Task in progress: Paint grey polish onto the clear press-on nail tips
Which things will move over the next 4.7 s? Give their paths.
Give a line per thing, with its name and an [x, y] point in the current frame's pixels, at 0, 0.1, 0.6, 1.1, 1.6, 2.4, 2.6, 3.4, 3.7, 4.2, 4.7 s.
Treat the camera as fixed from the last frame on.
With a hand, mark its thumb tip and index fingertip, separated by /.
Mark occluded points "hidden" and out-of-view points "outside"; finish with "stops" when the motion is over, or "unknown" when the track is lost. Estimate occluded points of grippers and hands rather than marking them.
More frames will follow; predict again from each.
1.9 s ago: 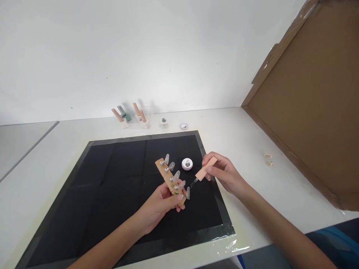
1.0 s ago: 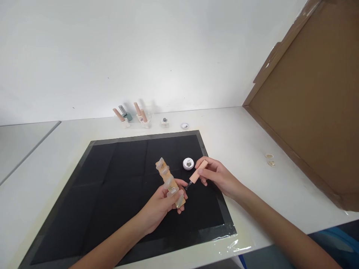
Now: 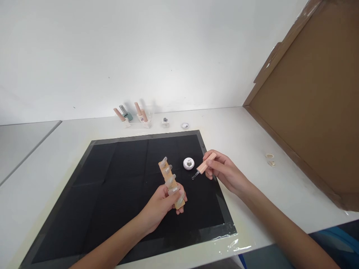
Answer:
peach-handled nail polish brush: [205, 165] [205, 165] [207, 164] [207, 166] [204, 171] [203, 173] [202, 175] [202, 175] [202, 176] [206, 176] [202, 174]
left hand: [186, 188]/[183, 195] [186, 187]/[183, 195] [183, 186]/[187, 184] [188, 194]/[188, 187] [190, 194]/[188, 189] [188, 194]/[187, 187] [189, 195]/[186, 188] [190, 197]/[188, 190] [189, 196]/[187, 189] [189, 198]/[188, 189] [191, 202]/[190, 192]
right hand: [205, 160]/[205, 162] [205, 160]/[205, 162] [208, 159]/[207, 159] [209, 162]/[207, 162] [204, 170]/[201, 167] [202, 169]/[201, 174] [201, 172]/[200, 176] [202, 174]/[201, 178] [201, 175]/[201, 183] [205, 175]/[203, 177] [201, 171]/[203, 178]

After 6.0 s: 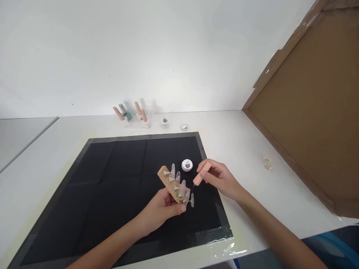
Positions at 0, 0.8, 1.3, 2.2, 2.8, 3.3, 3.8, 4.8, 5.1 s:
peach-handled nail polish brush: [201, 175] [202, 181] [202, 172] [203, 176] [202, 183] [204, 189] [206, 178] stops
left hand: [189, 208]/[188, 194] [189, 206]/[189, 194] [189, 204]/[189, 192] [186, 199]/[188, 188] stops
right hand: [200, 171]/[202, 180] [200, 180]/[203, 186] [202, 169]/[202, 175] [205, 175]/[201, 175] [205, 184]/[198, 182] [207, 192]/[200, 189] [208, 180]/[203, 179] stops

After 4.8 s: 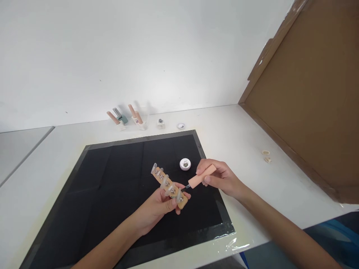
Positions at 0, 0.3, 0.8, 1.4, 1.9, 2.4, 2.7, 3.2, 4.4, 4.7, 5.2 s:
peach-handled nail polish brush: [201, 177] [200, 178] [200, 178] [201, 175] [198, 179] [200, 179] [201, 179] [199, 180] [204, 192] [202, 183] [203, 193]
left hand: [180, 200]/[184, 187] [179, 200]/[185, 188] [180, 200]/[183, 188] [180, 200]/[183, 188] [180, 200]/[185, 189] [180, 200]/[185, 189] [180, 201]/[185, 189] [180, 200]/[184, 189] [182, 208]/[184, 194] [182, 212]/[185, 195] [183, 214]/[186, 195]
right hand: [202, 178]/[198, 177] [202, 178]/[198, 179] [201, 178]/[197, 177] [201, 176]/[198, 175] [199, 178]/[196, 179] [201, 180]/[197, 180] [201, 179]/[198, 180] [200, 179]/[197, 180] [206, 194]/[202, 195] [203, 182]/[200, 186] [204, 196]/[201, 198]

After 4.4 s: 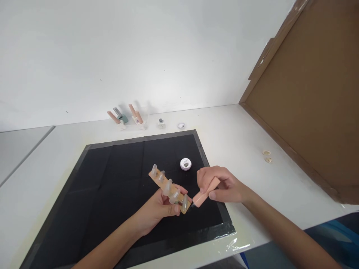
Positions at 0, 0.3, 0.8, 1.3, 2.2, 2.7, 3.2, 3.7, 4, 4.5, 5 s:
peach-handled nail polish brush: [205, 193] [203, 183] [204, 194] [208, 192] [203, 184] [201, 186] [201, 189] [202, 184] [202, 189] [202, 189] [205, 183]
left hand: [183, 209]/[185, 194] [183, 213]/[185, 196] [184, 215]/[187, 196] [184, 215]/[188, 194] [184, 210]/[189, 187] [184, 210]/[189, 185] stops
right hand: [208, 195]/[204, 196] [204, 183]/[201, 187] [206, 197]/[202, 199] [210, 192]/[206, 193] [201, 183]/[200, 187] [199, 185]/[198, 187] [200, 189]/[198, 189] [205, 185]/[199, 184] [208, 190]/[204, 194] [201, 190]/[200, 187] [205, 183]/[204, 184]

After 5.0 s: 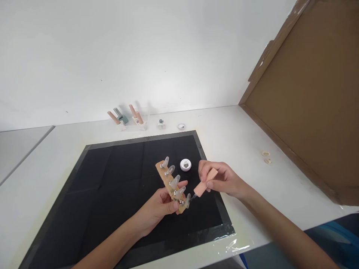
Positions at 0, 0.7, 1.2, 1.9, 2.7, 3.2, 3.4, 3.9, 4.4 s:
wooden stand with clear nail tips: [172, 187] [172, 186] [171, 186] [172, 187] [171, 187] [173, 181] [168, 182] [166, 180] [172, 183]
peach-handled nail polish brush: [205, 183] [200, 185] [202, 187] [201, 175] [202, 187] [205, 157] [200, 160] [198, 161] [201, 159]
left hand: [181, 204]/[188, 184] [182, 204]/[188, 184] [182, 203]/[188, 183] [182, 205]/[188, 184] [182, 204]/[189, 186] [180, 188]/[184, 180] [177, 187]/[180, 184] [168, 182]/[176, 188] [179, 189]/[185, 181]
right hand: [205, 183]/[204, 184] [200, 185]/[199, 187] [202, 188]/[201, 189] [198, 171]/[200, 175] [202, 187]/[200, 188] [204, 155]/[202, 158] [199, 160]/[195, 162] [197, 161]/[194, 163] [201, 157]/[198, 159]

